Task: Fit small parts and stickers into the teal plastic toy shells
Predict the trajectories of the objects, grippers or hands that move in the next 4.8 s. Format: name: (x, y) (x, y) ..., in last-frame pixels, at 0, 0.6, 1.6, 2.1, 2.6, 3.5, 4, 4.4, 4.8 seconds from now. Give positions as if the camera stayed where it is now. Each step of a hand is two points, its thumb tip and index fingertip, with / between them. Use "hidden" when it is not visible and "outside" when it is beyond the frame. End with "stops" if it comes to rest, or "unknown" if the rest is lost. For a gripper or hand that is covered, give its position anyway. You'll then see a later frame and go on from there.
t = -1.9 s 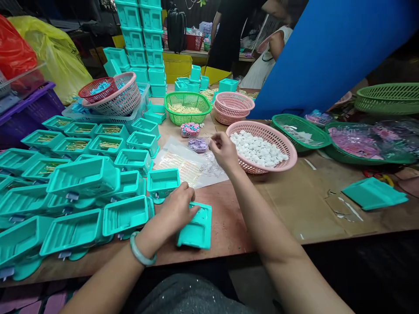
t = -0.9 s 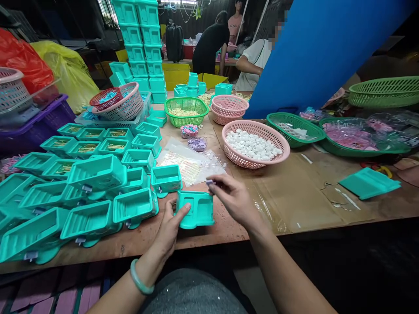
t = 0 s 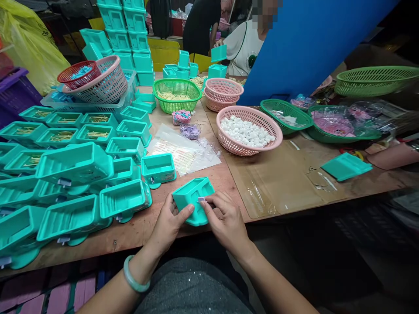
teal plastic toy shell: (194, 200) (196, 199) (190, 192) (195, 184) (199, 181) (192, 194) (190, 195) (192, 194) (186, 195)
small purple plastic part: (201, 200) (203, 200) (191, 191) (192, 182) (196, 179) (188, 191) (189, 192) (190, 192) (183, 191)
left hand: (194, 204)/(188, 195) (200, 205)/(191, 196) (188, 193)/(185, 187) (186, 177)/(183, 172) (190, 175)/(185, 170) (182, 187)/(182, 183) (183, 188)/(176, 181) (186, 187)/(177, 178) (176, 187)/(169, 180)
right hand: (202, 201)/(199, 206) (206, 201)/(202, 207) (192, 192)/(192, 201) (249, 135)/(243, 133) (246, 134)/(244, 132) (212, 173)/(211, 177) (205, 186)/(201, 184) (210, 189)/(206, 191) (204, 160)/(199, 155)

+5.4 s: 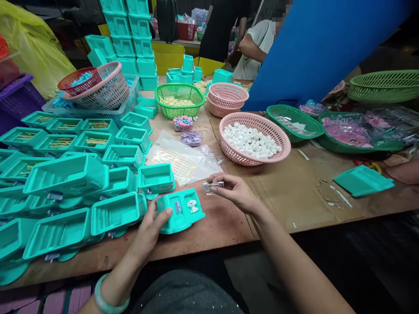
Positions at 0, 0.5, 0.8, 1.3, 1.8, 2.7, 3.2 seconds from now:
teal plastic toy shell: (180, 210) (184, 209) (185, 210) (185, 210) (187, 219) (184, 225) (182, 226)
small purple plastic part: (177, 207) (184, 205) (185, 206) (188, 207) (178, 216) (173, 225) (172, 226)
small white toy figure: (192, 206) (197, 207) (198, 208) (199, 207) (197, 218) (194, 225) (192, 226)
clear plastic cover: (211, 186) (215, 205) (212, 203) (212, 200) (197, 216) (193, 223) (192, 224)
left hand: (169, 204)/(168, 193) (181, 205)/(174, 195) (184, 207)/(174, 195) (185, 211)/(172, 195) (189, 220)/(167, 192) (188, 231)/(168, 196) (184, 236)/(167, 198)
right hand: (210, 189)/(212, 188) (210, 198)/(211, 202) (208, 194)/(208, 200) (210, 199)/(207, 204) (198, 213)/(193, 195) (192, 221)/(189, 203) (191, 220)/(188, 201)

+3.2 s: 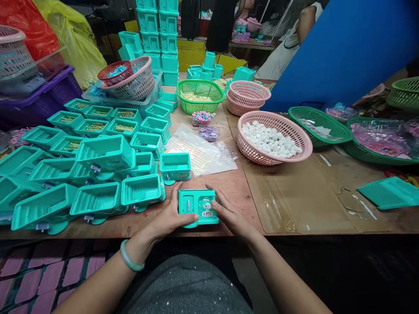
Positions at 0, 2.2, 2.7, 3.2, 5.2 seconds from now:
teal plastic toy shell: (198, 208) (131, 128) stops
teal plastic toy shell: (390, 193) hidden (209, 191) (204, 191) (203, 189)
small purple plastic part: hidden hidden hidden (219, 131) (225, 180)
left hand: (200, 215)/(183, 183) (255, 202)/(249, 193) (202, 179)/(199, 176) (194, 180)/(191, 177) (196, 184)/(194, 179)

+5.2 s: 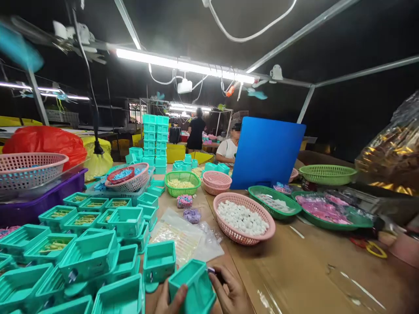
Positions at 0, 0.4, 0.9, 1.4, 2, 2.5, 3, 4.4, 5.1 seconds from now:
teal plastic toy shell: (192, 288) (196, 290) (199, 287) (198, 279) (197, 278) (204, 286) (195, 291) (193, 298) (193, 296)
small purple plastic part: (211, 270) (204, 296) (205, 291) (205, 293) (201, 279) (199, 282) (193, 287) (196, 298) (191, 292)
small white toy figure: hidden hidden hidden hidden hidden hidden (210, 279) (207, 294) (205, 294)
left hand: (184, 280)/(184, 274) (190, 278)/(190, 270) (197, 276)/(193, 268) (198, 272)/(193, 265) (198, 269)/(191, 259) (194, 263)/(194, 262) (188, 270)/(185, 271) (193, 282)/(184, 278) (187, 273)/(182, 275)
right hand: (209, 270)/(205, 269) (204, 295)/(202, 308) (207, 294)/(204, 306) (205, 297)/(202, 303) (203, 284)/(203, 292) (236, 221)/(232, 219) (210, 276)/(218, 286) (214, 292)/(212, 290) (224, 259)/(218, 256)

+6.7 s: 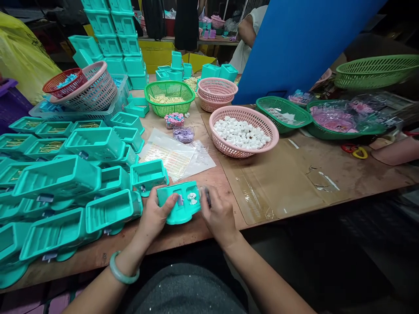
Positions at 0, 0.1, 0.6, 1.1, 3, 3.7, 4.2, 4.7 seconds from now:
teal plastic toy shell: (179, 202) (178, 206) (185, 216) (178, 216) (113, 172) stops
small purple plastic part: (180, 200) (177, 204) (174, 215) (168, 228) hidden hidden hidden hidden
small white toy figure: (192, 198) (191, 202) (193, 215) (190, 221) hidden hidden hidden hidden
clear plastic cover: (202, 194) (192, 202) (193, 213) (190, 219) hidden hidden hidden hidden
left hand: (176, 192)/(167, 187) (174, 194)/(168, 187) (187, 221)/(161, 181) (180, 231)/(158, 185) (191, 153)/(175, 142) (131, 10)/(120, 11) (205, 101)/(201, 101) (209, 161)/(207, 155)
right hand: (202, 193)/(200, 198) (192, 203)/(195, 199) (191, 209)/(190, 199) (185, 216)/(184, 192) (166, 115)/(163, 101) (138, 61)/(138, 44) (225, 135)/(226, 129) (229, 138)/(226, 138)

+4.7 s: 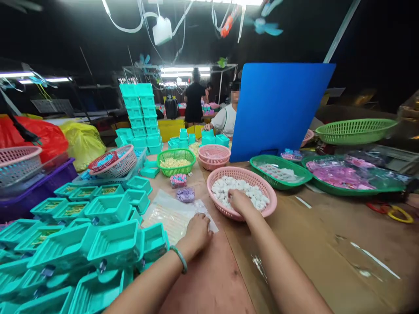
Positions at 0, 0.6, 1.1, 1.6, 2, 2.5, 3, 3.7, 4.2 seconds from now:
left hand: (212, 227)/(210, 220) (143, 123)/(137, 120) (170, 170)/(169, 167) (175, 179)/(176, 173) (180, 212)/(185, 197) (163, 198)/(164, 193) (176, 195)/(177, 191) (172, 198)/(178, 179) (157, 152)/(153, 147)

